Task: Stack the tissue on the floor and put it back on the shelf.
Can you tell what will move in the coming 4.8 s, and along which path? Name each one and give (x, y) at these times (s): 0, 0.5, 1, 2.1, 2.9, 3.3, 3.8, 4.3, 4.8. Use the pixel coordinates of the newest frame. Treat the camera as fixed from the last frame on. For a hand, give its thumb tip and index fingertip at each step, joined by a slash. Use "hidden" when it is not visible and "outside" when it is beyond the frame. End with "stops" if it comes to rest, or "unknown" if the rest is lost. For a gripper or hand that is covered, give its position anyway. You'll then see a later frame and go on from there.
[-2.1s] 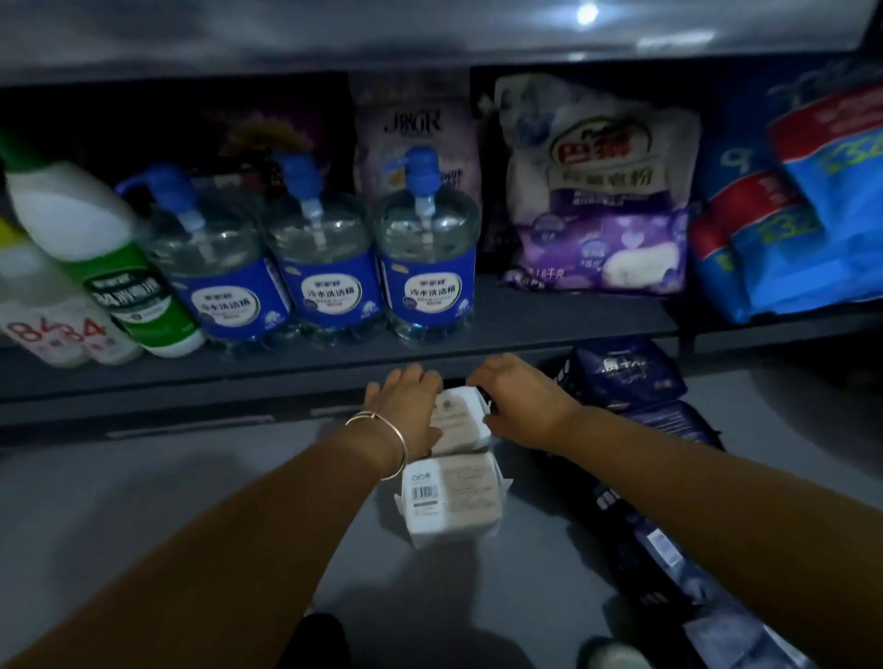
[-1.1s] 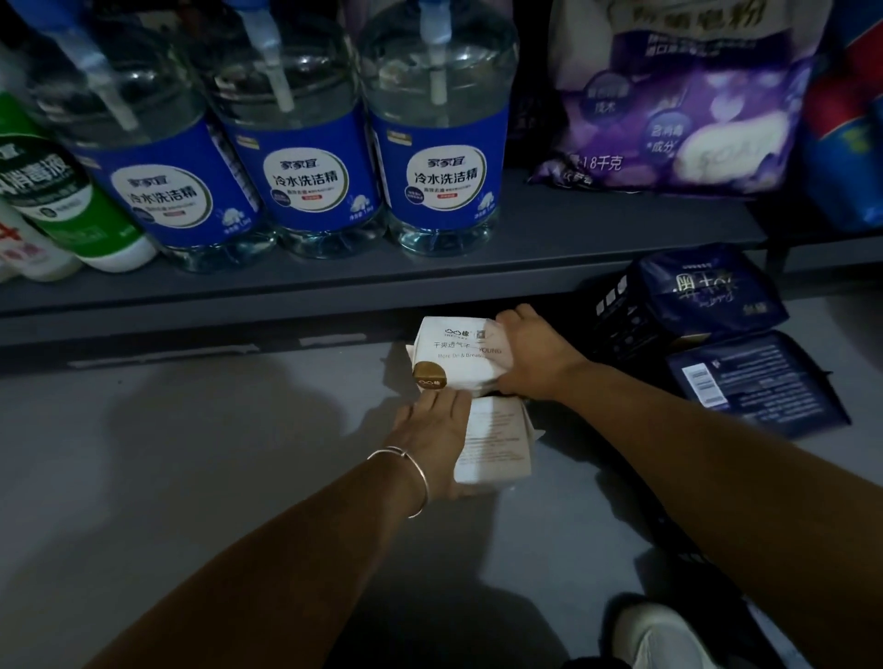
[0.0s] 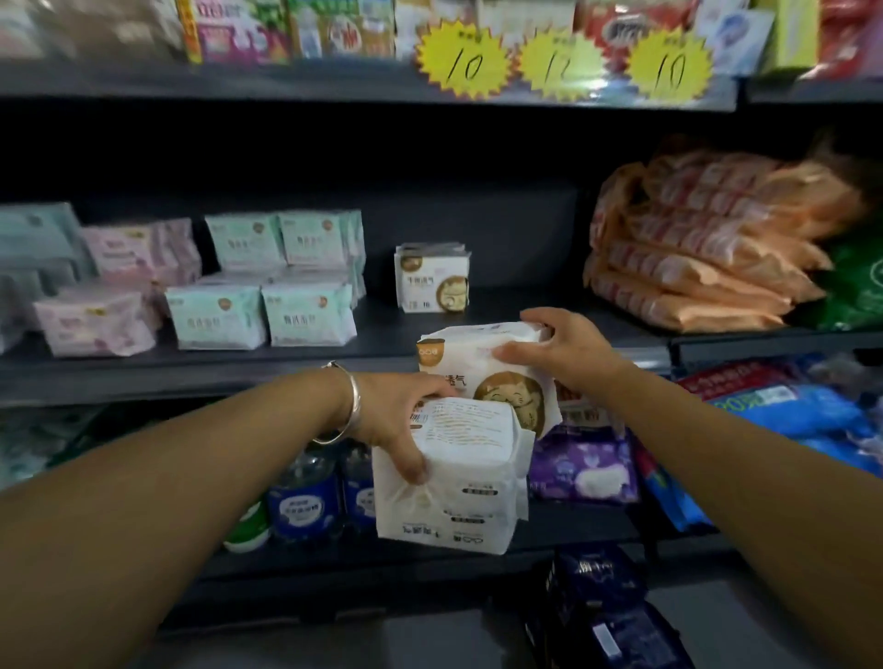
white tissue pack: (490, 370) (489, 286) (476, 260) (464, 292) stops
white tissue pack: (453, 476) (451, 349) (434, 297) (471, 211) (442, 269) (426, 302) (410, 298) stops
left hand: (423, 475)/(463, 406) (431, 336)/(456, 302) (417, 286)/(438, 261) (448, 235)/(463, 169) (410, 191)/(413, 192) (444, 295)/(450, 289) (526, 458)/(525, 439) (599, 598)/(585, 540) (623, 619)/(597, 533)
right hand: (494, 346)/(519, 311) (479, 255)/(491, 241) (476, 240)/(481, 232) (503, 175)/(482, 225) (460, 264)/(461, 225) (453, 318)/(467, 270) (562, 462)/(555, 439) (662, 618)/(637, 561) (673, 668)/(626, 579)

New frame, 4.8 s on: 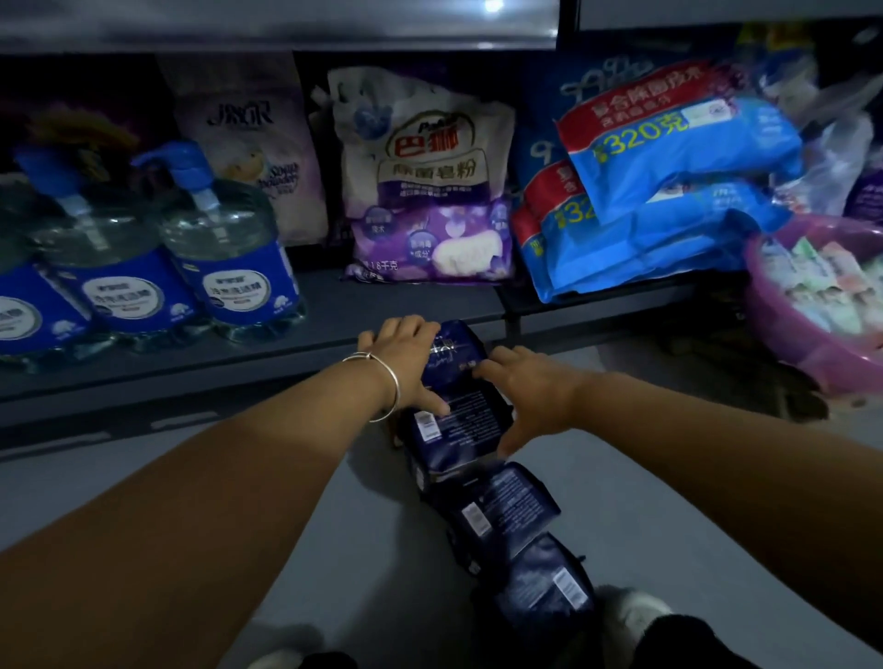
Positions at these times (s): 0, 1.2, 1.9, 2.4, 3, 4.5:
dark purple tissue pack: (448, 356) (435, 340) outside outside outside outside
dark purple tissue pack: (459, 430) (471, 417) (572, 170) outside outside outside
left hand: (448, 407)/(437, 316) (427, 380)/(406, 319) outside outside outside outside
right hand: (493, 449)/(464, 364) (519, 429)/(478, 361) outside outside outside outside

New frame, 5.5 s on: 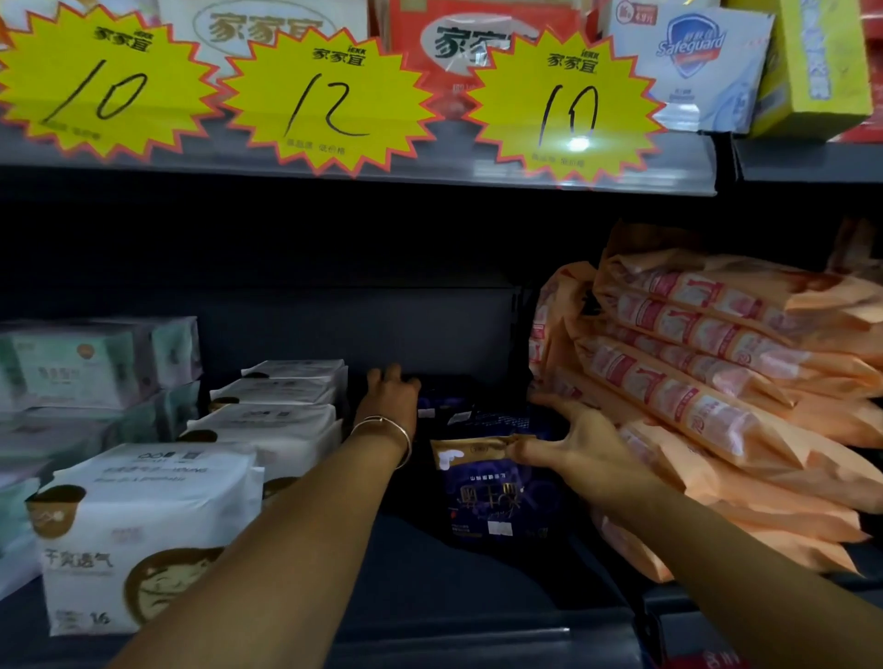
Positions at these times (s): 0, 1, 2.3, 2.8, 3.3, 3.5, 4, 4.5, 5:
dark purple tissue pack: (448, 411) (434, 382) stops
dark purple tissue pack: (494, 483) (470, 451) (473, 436) (432, 478) (432, 437) (433, 428) (431, 417) stops
left hand: (400, 401)/(413, 375) (443, 348)/(448, 379) (446, 468)/(418, 394) (399, 473)/(388, 375) (379, 453)/(369, 425) (380, 465)/(386, 449) (392, 546)/(409, 500) outside outside
right hand: (500, 451)/(522, 391) (495, 419)/(521, 391) (478, 484)/(485, 426) (431, 490)/(460, 446) (441, 445)/(473, 421) (440, 440)/(474, 427) (490, 553)/(461, 499) outside outside

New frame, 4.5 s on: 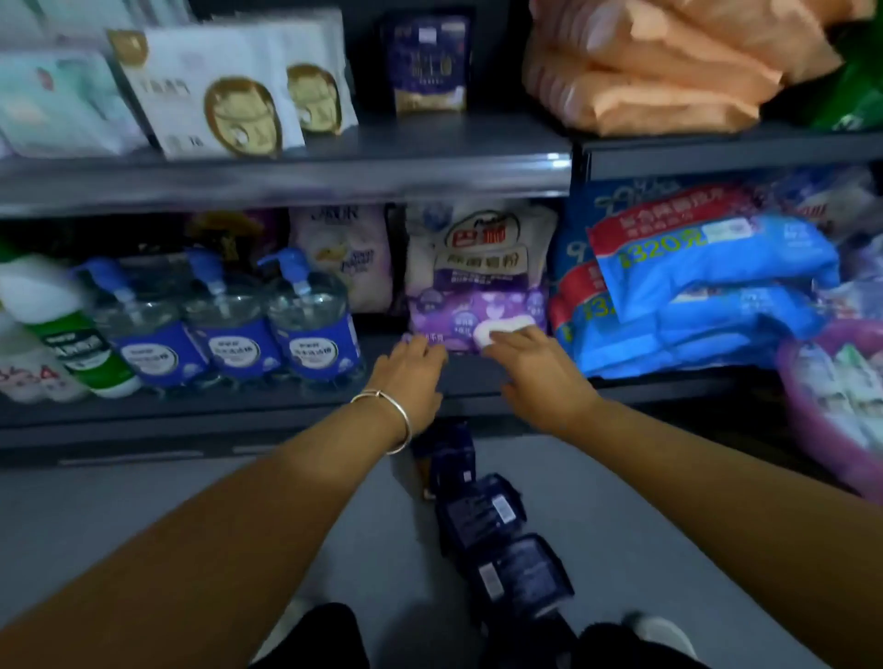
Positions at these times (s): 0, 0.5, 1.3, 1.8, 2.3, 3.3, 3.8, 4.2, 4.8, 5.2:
dark purple tissue pack: (446, 458) (458, 451) (458, 458) (429, 469) (380, 333) outside outside (409, 60) (415, 80) (419, 77)
dark purple tissue pack: (483, 513) (479, 517) (504, 498) (508, 470) (510, 339) outside outside outside outside outside
left hand: (439, 390)/(440, 354) (447, 477)/(449, 435) (451, 479)/(443, 420) (428, 485)/(420, 407) (399, 341)/(371, 263) outside outside (381, 71)/outside (389, 61)/(399, 12) (398, 60)/(393, 18)
right hand: (515, 380)/(485, 348) (515, 527)/(474, 474) (533, 515)/(500, 462) (537, 475)/(502, 424) (554, 326)/(515, 280) outside outside outside outside outside

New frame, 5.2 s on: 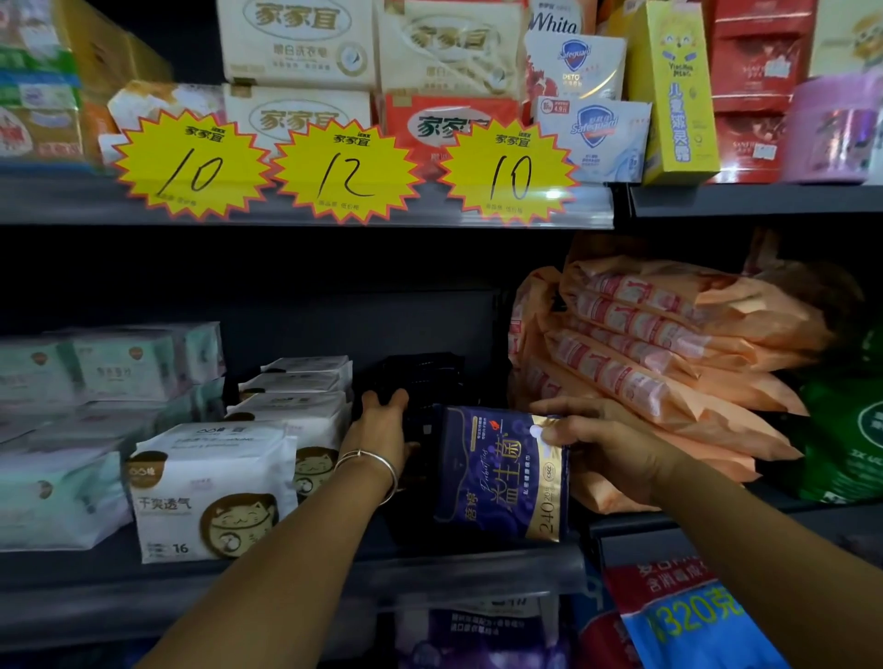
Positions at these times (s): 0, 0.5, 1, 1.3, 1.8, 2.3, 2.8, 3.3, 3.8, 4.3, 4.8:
dark purple tissue pack: (502, 473) (487, 454) (459, 436) (438, 427) (445, 408) (438, 402) (458, 362) (447, 333) (420, 337) stops
left hand: (403, 438)/(399, 403) (396, 431)/(393, 394) (405, 392)/(421, 436) (382, 351)/(407, 410) (422, 451)/(402, 350) (401, 453)/(394, 364) (380, 427)/(385, 378) (371, 376)/(378, 374) (376, 374)/(380, 371) (380, 374)/(390, 361) (386, 461)/(395, 420)
right hand: (546, 447)/(522, 414) (531, 429)/(516, 405) (497, 423)/(508, 398) (469, 461)/(487, 355) (503, 356)/(451, 407) (464, 412)/(456, 397) (469, 375)/(489, 334) (448, 337)/(462, 314) (430, 342)/(436, 324) (452, 344)/(462, 334) (476, 447)/(458, 411)

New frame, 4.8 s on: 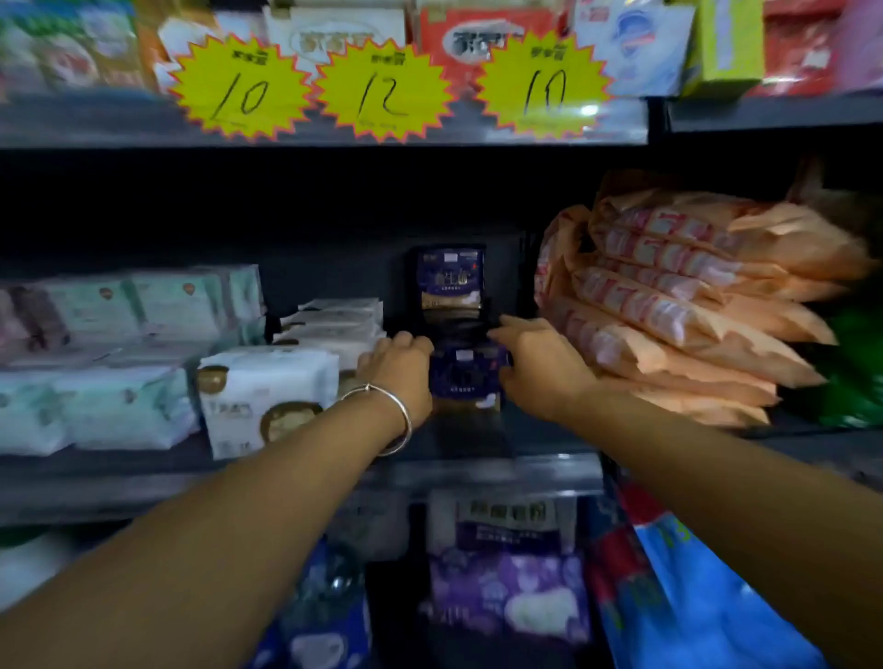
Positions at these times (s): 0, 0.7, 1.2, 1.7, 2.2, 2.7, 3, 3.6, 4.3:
dark purple tissue pack: hidden outside outside outside outside outside (622, 664) (519, 302) (505, 266)
dark purple tissue pack: hidden outside outside outside outside outside outside (461, 477) (434, 381)
left hand: (420, 378)/(428, 343) outside outside outside outside outside outside (441, 434)/(483, 380) (433, 362)/(459, 323)
right hand: (504, 366)/(486, 336) outside outside outside outside outside (614, 608)/(601, 507) (543, 277)/(558, 248) (525, 253)/(552, 241)

